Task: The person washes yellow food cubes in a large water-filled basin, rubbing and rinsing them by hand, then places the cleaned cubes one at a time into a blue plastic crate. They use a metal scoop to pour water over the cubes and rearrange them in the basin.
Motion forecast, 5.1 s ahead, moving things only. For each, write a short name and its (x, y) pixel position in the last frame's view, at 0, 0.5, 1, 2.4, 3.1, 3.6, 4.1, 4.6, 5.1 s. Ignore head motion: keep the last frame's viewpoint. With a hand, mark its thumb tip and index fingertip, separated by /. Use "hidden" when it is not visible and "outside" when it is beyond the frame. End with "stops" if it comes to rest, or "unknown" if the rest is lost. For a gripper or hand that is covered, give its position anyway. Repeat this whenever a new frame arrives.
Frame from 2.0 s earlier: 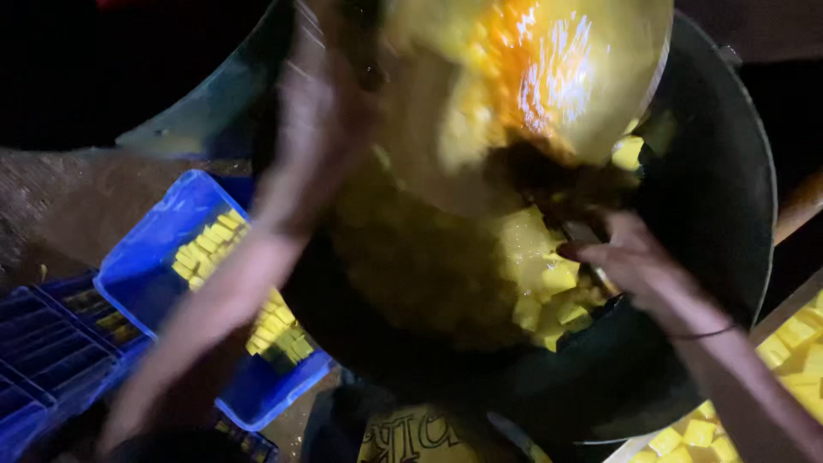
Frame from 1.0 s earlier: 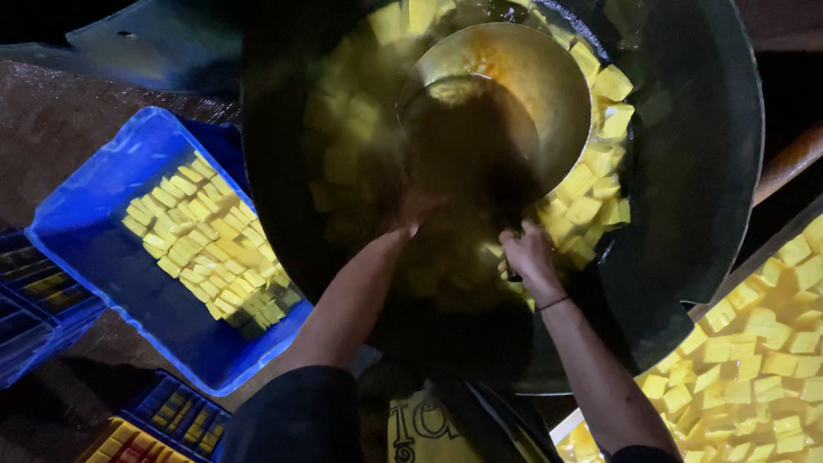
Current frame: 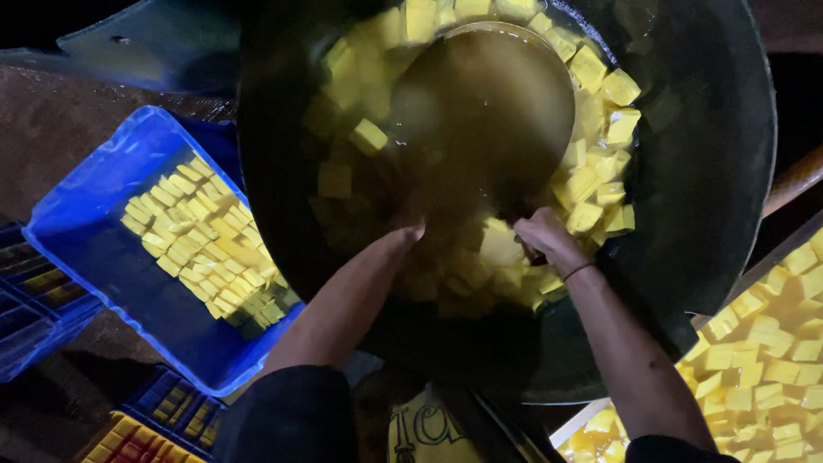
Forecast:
round metal scoop with handle: (482, 121) (478, 118) (488, 135) outside (529, 105) (506, 126) (503, 127) (489, 128) (487, 124)
left hand: (436, 192)/(415, 176) (416, 142)/(392, 121) (410, 130)/(397, 111) outside (456, 166)/(424, 120) (454, 190)/(427, 150) (483, 182)/(467, 139) (443, 197)/(430, 156) (435, 199)/(425, 158)
right hand: (514, 223)/(524, 241) (522, 216)/(532, 225) (549, 227)/(554, 188) (566, 167)/(560, 113) (513, 226)/(518, 222) (502, 246)/(510, 241) (505, 242)/(518, 254) (506, 242)/(505, 255) (510, 227)/(514, 245)

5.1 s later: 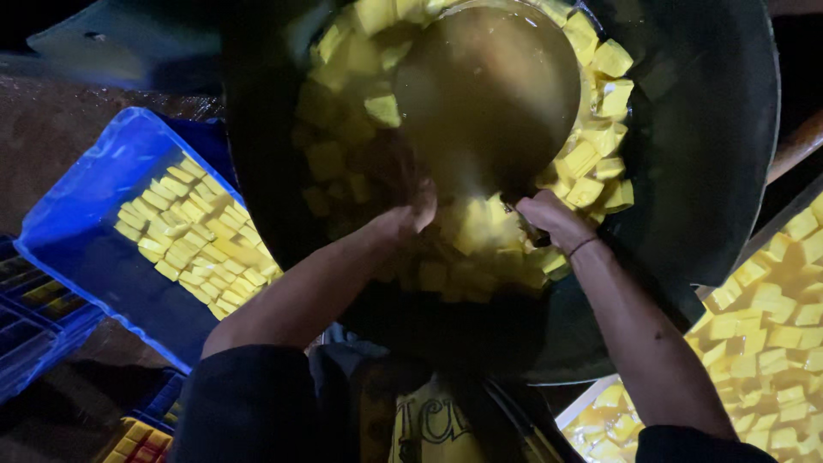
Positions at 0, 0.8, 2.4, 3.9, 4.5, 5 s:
round metal scoop with handle: (486, 98) (482, 106) outside (500, 113) (494, 113) (490, 114)
left hand: (436, 179)/(423, 137) (399, 81)/(390, 55) outside (455, 173)/(426, 139) (457, 189)/(437, 158) (456, 187)/(440, 158)
right hand: (514, 203)/(519, 221) (537, 200)/(554, 202) (544, 141)/(533, 81) (503, 222)/(517, 230) (499, 224)/(512, 232) (494, 211)/(497, 208)

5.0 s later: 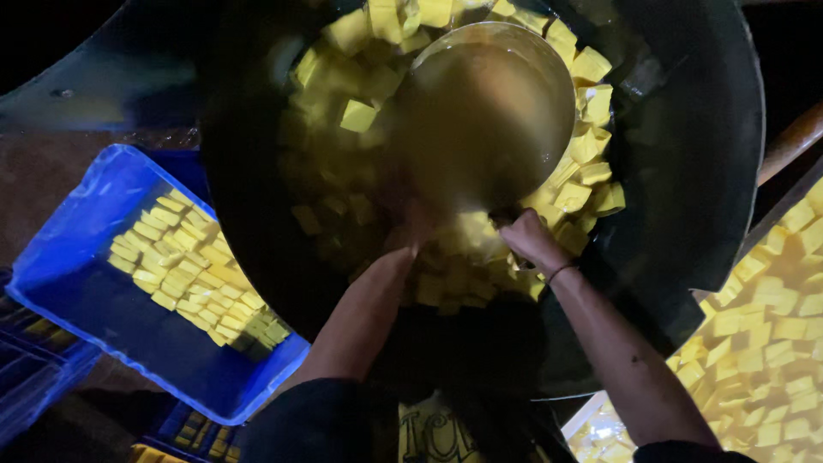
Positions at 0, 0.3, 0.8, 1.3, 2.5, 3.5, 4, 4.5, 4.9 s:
round metal scoop with handle: (484, 118) (477, 121) (479, 134) (504, 168) outside hidden hidden hidden hidden
left hand: (453, 194)/(436, 165) (441, 173)/(423, 140) (404, 118)/(395, 78) (362, 142)/(343, 127) (339, 229)/(341, 180) (435, 237)/(441, 201) (411, 331)/(406, 328) (440, 200)/(427, 191) (427, 208)/(420, 196)
right hand: (494, 218)/(497, 214) (504, 220)/(517, 228) (550, 221)/(555, 201) (682, 250)/(644, 193) (772, 268)/(811, 258) unknown

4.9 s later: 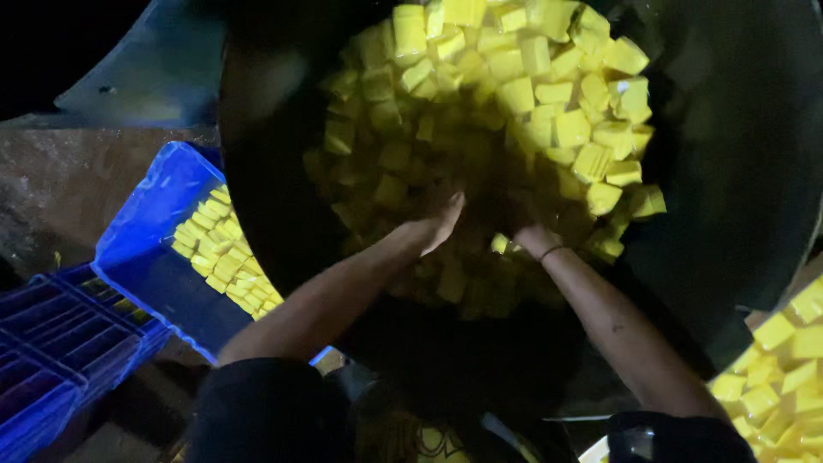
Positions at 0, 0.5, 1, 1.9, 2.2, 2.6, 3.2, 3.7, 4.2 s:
handful of yellow tofu cubes: hidden hidden (424, 125) (471, 114) (448, 112) (455, 121) (359, 66) (224, 175) (282, 277)
left hand: (467, 212)/(461, 199) (441, 157)/(433, 130) (425, 101)/(429, 88) (447, 99)/(469, 87) (416, 100)/(436, 82) (426, 93)/(451, 75) (315, 70)/(342, 34) (185, 196)/(195, 149) (270, 259)/(279, 232)
right hand: (484, 205)/(485, 189) (520, 166)/(514, 151) (481, 89)/(469, 68) (471, 106)/(477, 83) (473, 144)/(468, 113) (454, 118)/(461, 90) (459, 139)/(466, 124) (425, 158)/(417, 139) (269, 321)/(260, 282)

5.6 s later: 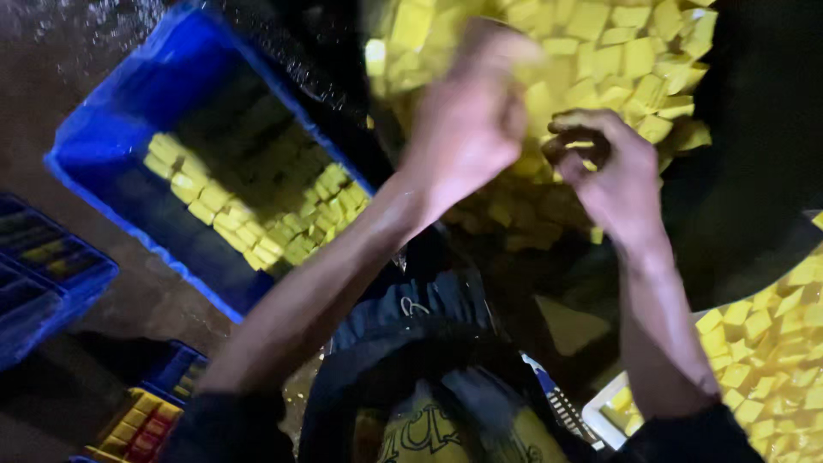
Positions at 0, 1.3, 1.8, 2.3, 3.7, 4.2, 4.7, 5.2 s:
handful of yellow tofu cubes: hidden (486, 69) (521, 41) outside (336, 241) (311, 253) hidden hidden
left hand: (494, 118)/(500, 96) (466, 25)/(481, 30) (504, 5)/outside outside (297, 207)/(337, 190) (272, 248)/(282, 238) (290, 182)/(255, 170) (472, 151)/(491, 130)
right hand: (548, 178)/(545, 139) (560, 32)/(548, 12) (542, 37)/(535, 56) (512, 84)/(502, 76) (302, 263)/(283, 219) (287, 274)/(292, 248) (383, 281)/(368, 236) (499, 141)/(495, 128)

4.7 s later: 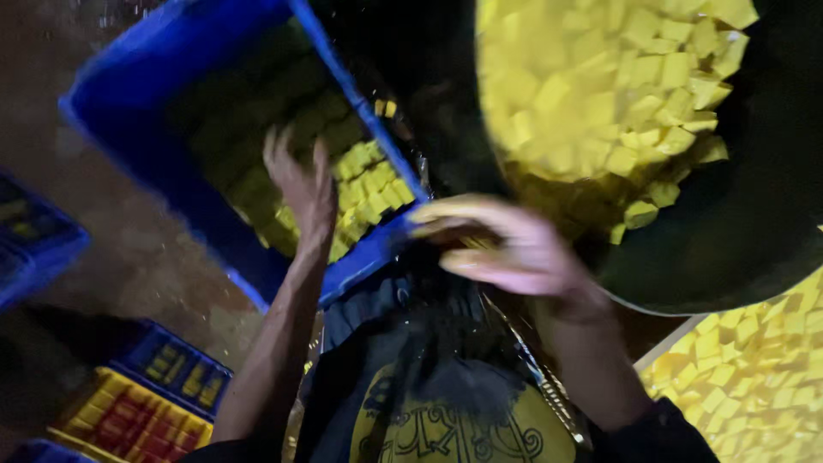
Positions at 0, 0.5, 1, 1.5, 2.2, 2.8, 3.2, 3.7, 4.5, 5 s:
handful of yellow tofu cubes: hidden hidden (509, 84) (519, 41) (576, 28) outside outside (390, 35) (372, 188) (374, 200)
left hand: (329, 151)/(292, 135) (502, 141)/(522, 122) (501, 109)/(512, 84) (523, 47)/(528, 22) (534, 20)/(553, 10) outside outside (342, 38)/outside (322, 161)/(364, 144) (350, 180)/(366, 183)
right hand: (456, 254)/(440, 208) (532, 134)/(529, 120) (579, 51)/(571, 31) (570, 28)/(562, 0) (593, 48)/(601, 14) (556, 60)/(551, 40) (529, 63)/(525, 36) (570, 78)/(551, 36) (342, 205)/(329, 184) (340, 192)/(348, 165)

